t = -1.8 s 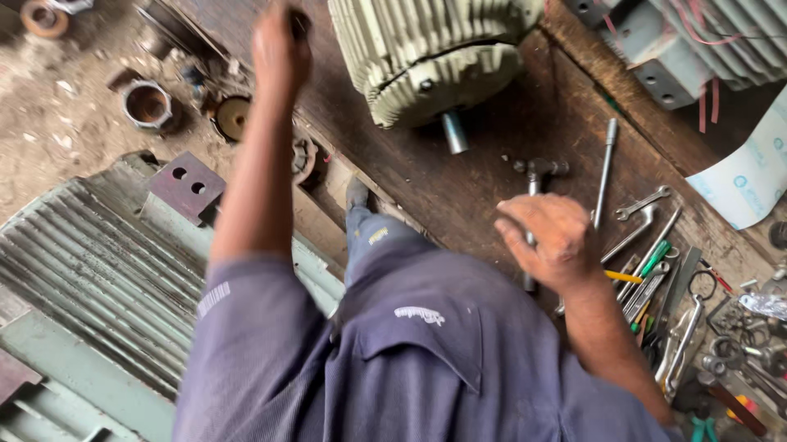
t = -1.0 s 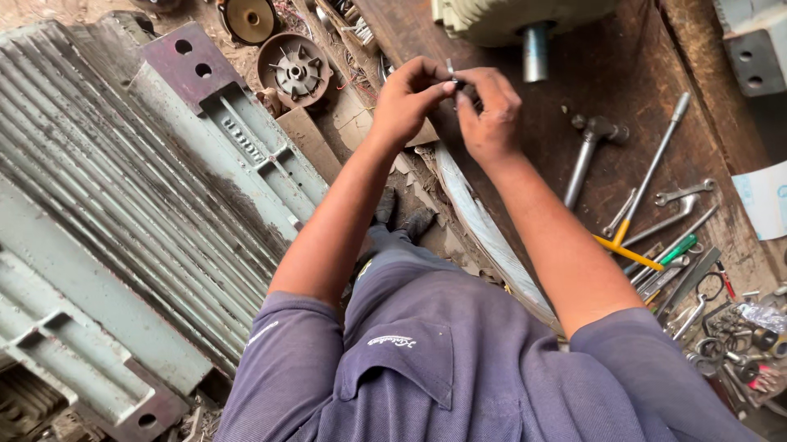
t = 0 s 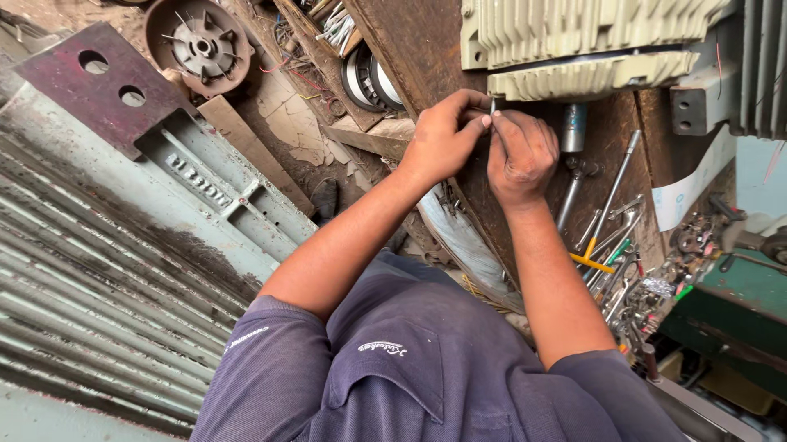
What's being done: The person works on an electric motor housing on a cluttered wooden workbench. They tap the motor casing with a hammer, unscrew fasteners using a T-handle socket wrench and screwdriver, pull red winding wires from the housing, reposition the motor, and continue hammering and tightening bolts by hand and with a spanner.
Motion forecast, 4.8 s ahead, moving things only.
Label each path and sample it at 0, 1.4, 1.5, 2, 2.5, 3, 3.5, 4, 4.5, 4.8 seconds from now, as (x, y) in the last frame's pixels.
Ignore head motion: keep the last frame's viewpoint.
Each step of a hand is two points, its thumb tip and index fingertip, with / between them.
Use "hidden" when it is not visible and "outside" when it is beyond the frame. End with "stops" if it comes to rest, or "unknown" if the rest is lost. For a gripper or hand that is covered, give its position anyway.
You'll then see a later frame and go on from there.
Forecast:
yellow T-handle socket wrench: (607, 206) (607, 206) (607, 206) (607, 206) (607, 206) (630, 260) (480, 233) (461, 201) stops
small steel bolt: (493, 107) (491, 100) (487, 97) (466, 91) (479, 96) stops
left hand: (485, 119)/(484, 101) (481, 98)/(467, 98) (486, 98)/(473, 94) (466, 82)/(448, 90) (477, 71)/(474, 77) (492, 75)/(476, 80) (465, 172)/(466, 150) (456, 163)/(454, 138) stops
right hand: (497, 125)/(496, 114) (510, 105)/(490, 108) (514, 147)/(509, 141) (541, 267)/(564, 246) (539, 252)/(555, 238) (595, 296)/(599, 301) (449, 282)/(465, 288) (443, 274)/(459, 278) (438, 267)/(457, 273) (436, 266)/(453, 272)

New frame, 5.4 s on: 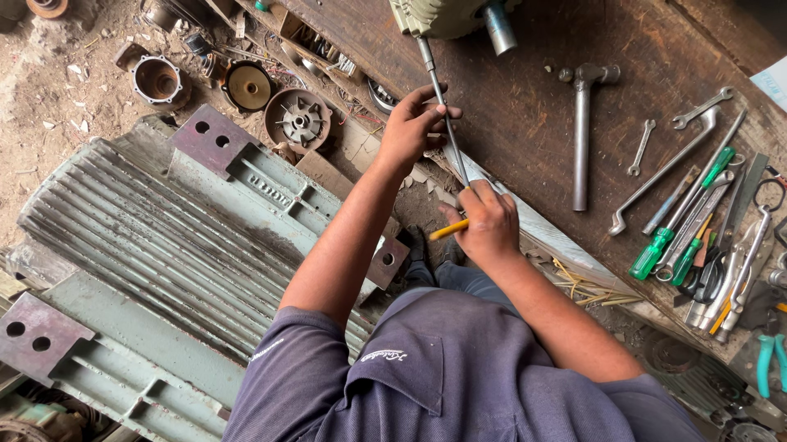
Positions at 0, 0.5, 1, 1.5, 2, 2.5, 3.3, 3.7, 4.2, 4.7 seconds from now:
yellow T-handle socket wrench: (450, 133) (445, 136) (453, 134) (457, 131) (456, 130) (476, 146) (454, 132) stops
left hand: (442, 105)/(445, 85) (460, 150)/(466, 154) (453, 154)/(467, 144) (461, 146)/(471, 140) (464, 143)/(471, 140) (479, 148)/(483, 150) (459, 138)/(470, 136) (461, 134)/(473, 131) (456, 131)/(462, 131) (461, 126)/(466, 126)
right hand: (444, 209)/(464, 210) (475, 230)/(495, 214) (464, 246)/(480, 237) (469, 242)/(496, 225) (471, 233)/(497, 214) (490, 214)/(477, 218) (473, 227)/(473, 209) (496, 214)/(494, 198) (487, 226)/(469, 223) (476, 221)/(477, 209)

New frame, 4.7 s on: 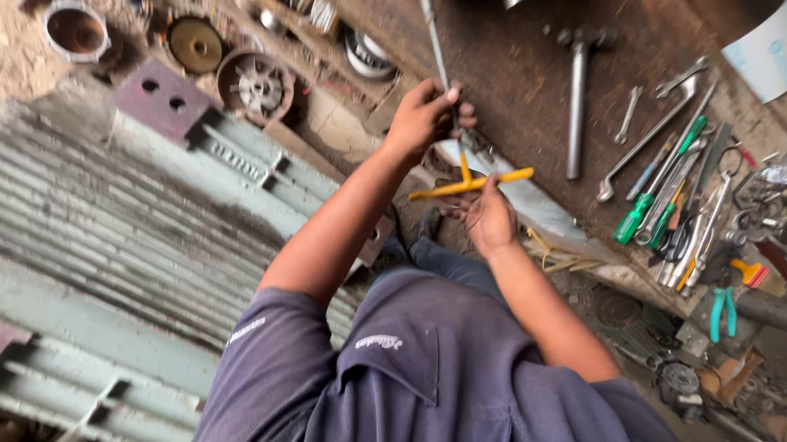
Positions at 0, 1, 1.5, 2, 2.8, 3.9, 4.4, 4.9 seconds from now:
yellow T-handle socket wrench: (449, 96) (456, 87) (521, 169) (636, 93) (638, 83) stops
small steel bolt: hidden hidden hidden hidden hidden hidden (439, 155) (510, 144)
left hand: (455, 88)/(459, 89) (467, 78)/(471, 76) (517, 165)/(514, 167) outside (425, 48)/(408, 59) unknown
right hand: (470, 189)/(468, 177) (502, 165)/(468, 145) (538, 233)/(538, 229) (595, 168)/(616, 136) (608, 144)/(623, 108) (640, 40)/(655, 8) (552, 185)/(559, 150) (523, 167)/(528, 155)

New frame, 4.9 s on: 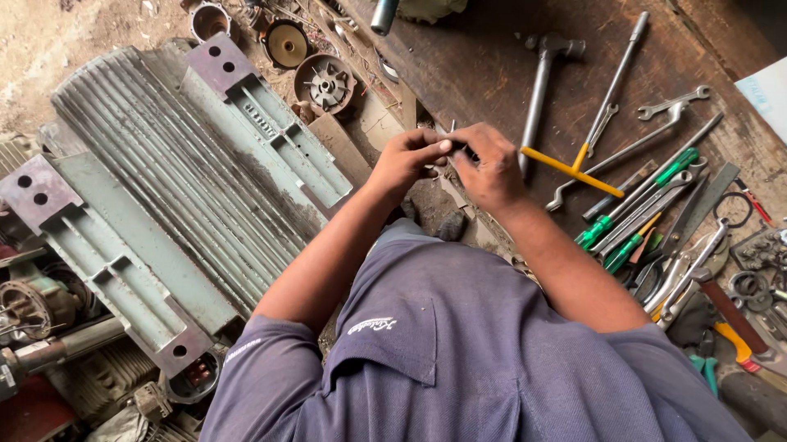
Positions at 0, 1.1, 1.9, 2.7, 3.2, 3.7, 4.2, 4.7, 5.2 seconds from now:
pale green finned electric motor: (421, 10) (375, 16) stops
small steel bolt: (451, 131) (385, 113) (387, 67) (406, 74) (394, 68) (373, 66) (368, 63) (367, 63) (380, 64)
left hand: (445, 144)/(444, 148) (351, 40)/(346, 52) (383, 71)/(396, 59) (400, 59)/(415, 70) (394, 63)/(400, 69) (376, 57)/(381, 62) (370, 52)/(370, 59) (363, 50)/(367, 59) (366, 49)/(377, 58)
right hand: (453, 152)/(453, 137) (387, 131)/(388, 123) (377, 75)/(374, 67) (396, 76)/(402, 76) (389, 131)/(392, 124) (432, 168)/(440, 165) (440, 184)/(450, 181) (496, 175)/(528, 149) (559, 178)/(566, 155)

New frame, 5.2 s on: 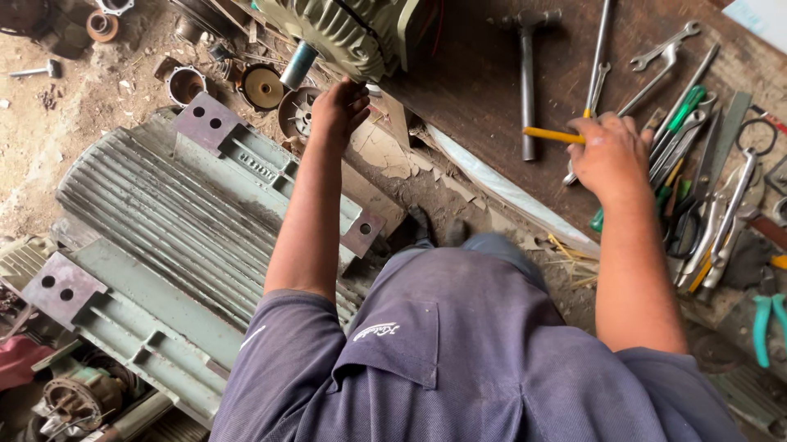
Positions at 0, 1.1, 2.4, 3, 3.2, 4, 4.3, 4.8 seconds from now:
yellow T-handle socket wrench: (596, 64) (336, 165) (325, 154) (323, 149) (317, 152) (336, 152) stops
left hand: (348, 72)/(360, 77) (353, 138)/(368, 132) (363, 123)/(381, 123) (360, 122)/(374, 130) (343, 152)/(363, 159) (357, 161)/(360, 160) stops
right hand: (571, 149)/(572, 125) (320, 260)/(317, 243) (293, 226)/(291, 212) (289, 222)/(292, 208) (292, 222)/(298, 204) (331, 208)/(326, 201) (323, 204)/(318, 200) (329, 203)/(332, 199)

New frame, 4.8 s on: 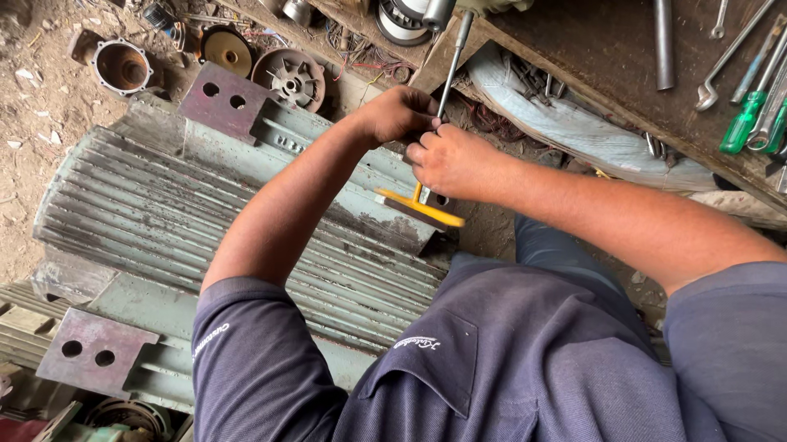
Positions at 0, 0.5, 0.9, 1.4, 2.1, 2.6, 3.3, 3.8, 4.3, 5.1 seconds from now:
pale green finned electric motor: (482, 6) (482, 6) (482, 6) (482, 6) (482, 6) (482, 6) (482, 6) (482, 6) outside outside
yellow T-handle socket wrench: (440, 113) (442, 112) (441, 115) (431, 113) (425, 111) (422, 109) (483, 193) (749, 61) (782, 31) (782, 31)
left hand: (436, 125)/(437, 123) (443, 124)/(444, 124) (437, 118)/(442, 122) (392, 151)/(393, 186) (398, 216)/(398, 181) (408, 195)/(392, 185) (425, 256)/(418, 244) (416, 20)/outside (378, 23)/(344, 16) (371, 72)/(367, 79)
right hand: (433, 173)/(434, 167) (428, 174)/(430, 169) (435, 177)/(440, 172) (420, 169)/(421, 167) (405, 158)/(404, 156) (409, 161)/(412, 158) (465, 236)/(466, 229) (730, 58)/(751, 33) (720, 61)/(760, 26) (676, 39)/(689, 18)

